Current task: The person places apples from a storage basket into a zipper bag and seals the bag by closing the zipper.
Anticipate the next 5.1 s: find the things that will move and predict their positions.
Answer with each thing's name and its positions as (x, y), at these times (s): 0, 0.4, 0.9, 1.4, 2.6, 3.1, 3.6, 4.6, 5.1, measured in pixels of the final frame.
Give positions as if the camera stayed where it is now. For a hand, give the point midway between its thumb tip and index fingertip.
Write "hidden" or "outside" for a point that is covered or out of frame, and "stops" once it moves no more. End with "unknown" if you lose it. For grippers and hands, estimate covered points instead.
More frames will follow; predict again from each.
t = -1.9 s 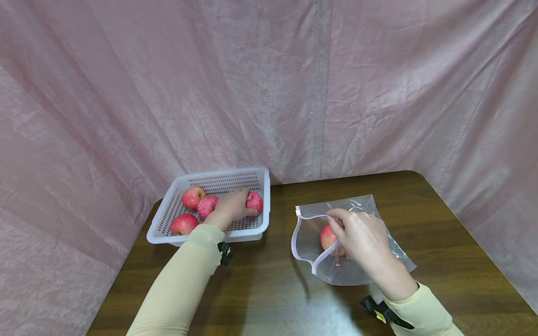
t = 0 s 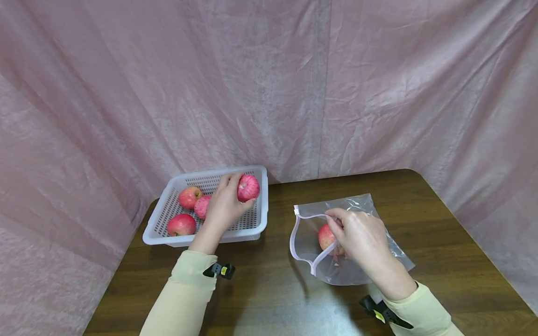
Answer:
clear plastic zipper bag: (349, 240) (349, 240) (348, 241) (348, 240) (349, 239) (351, 239) (352, 239) (359, 235) (365, 235)
pink striped apple: (247, 188) (253, 189) (263, 196) (274, 205) (305, 233) (309, 234) (312, 242) (318, 245) (330, 238)
left hand: (247, 186) (253, 188) (263, 195) (274, 205) (302, 237) (306, 240) (309, 246) (309, 254) (316, 250)

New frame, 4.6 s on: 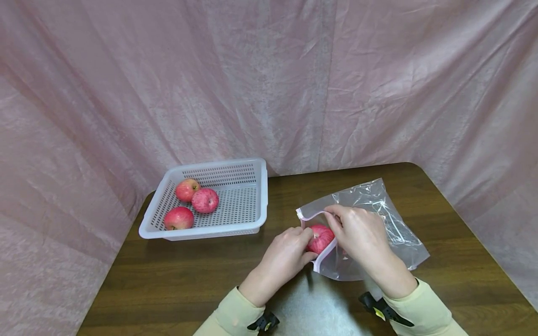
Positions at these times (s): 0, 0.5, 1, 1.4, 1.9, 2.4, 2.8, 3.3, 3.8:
pink striped apple: (319, 240) (331, 233) (339, 241) (340, 241) (341, 236) stops
left hand: (310, 249) (317, 245) (317, 246) (319, 244) (305, 232) (277, 218) (257, 211) (248, 207) (230, 203)
right hand: (323, 211) (324, 211) (324, 207) (332, 201) (335, 191) stops

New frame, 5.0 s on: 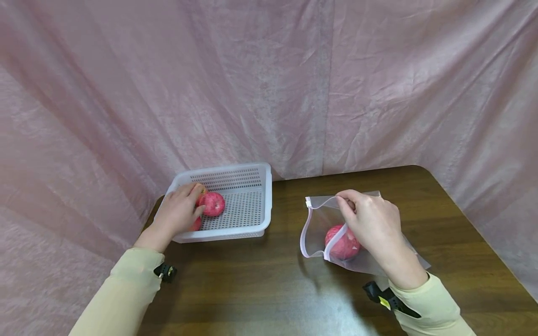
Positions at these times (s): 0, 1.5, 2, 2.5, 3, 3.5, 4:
red apple with yellow top: (198, 193) (196, 194) (196, 194) (196, 194) (195, 196) (194, 201) (196, 205)

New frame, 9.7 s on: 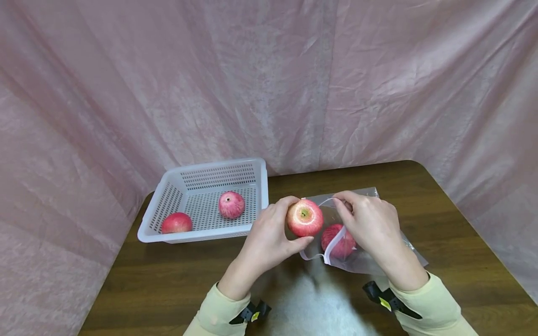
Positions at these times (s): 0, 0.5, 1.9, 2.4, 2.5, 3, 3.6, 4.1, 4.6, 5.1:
clear plastic zipper bag: (357, 232) (361, 232) (370, 230) stops
red apple with yellow top: (304, 218) (322, 224) (340, 229) stops
left hand: (303, 220) (319, 226) (324, 248) (324, 243) (324, 242) (307, 232) (278, 216) (265, 208) (252, 203) (238, 200)

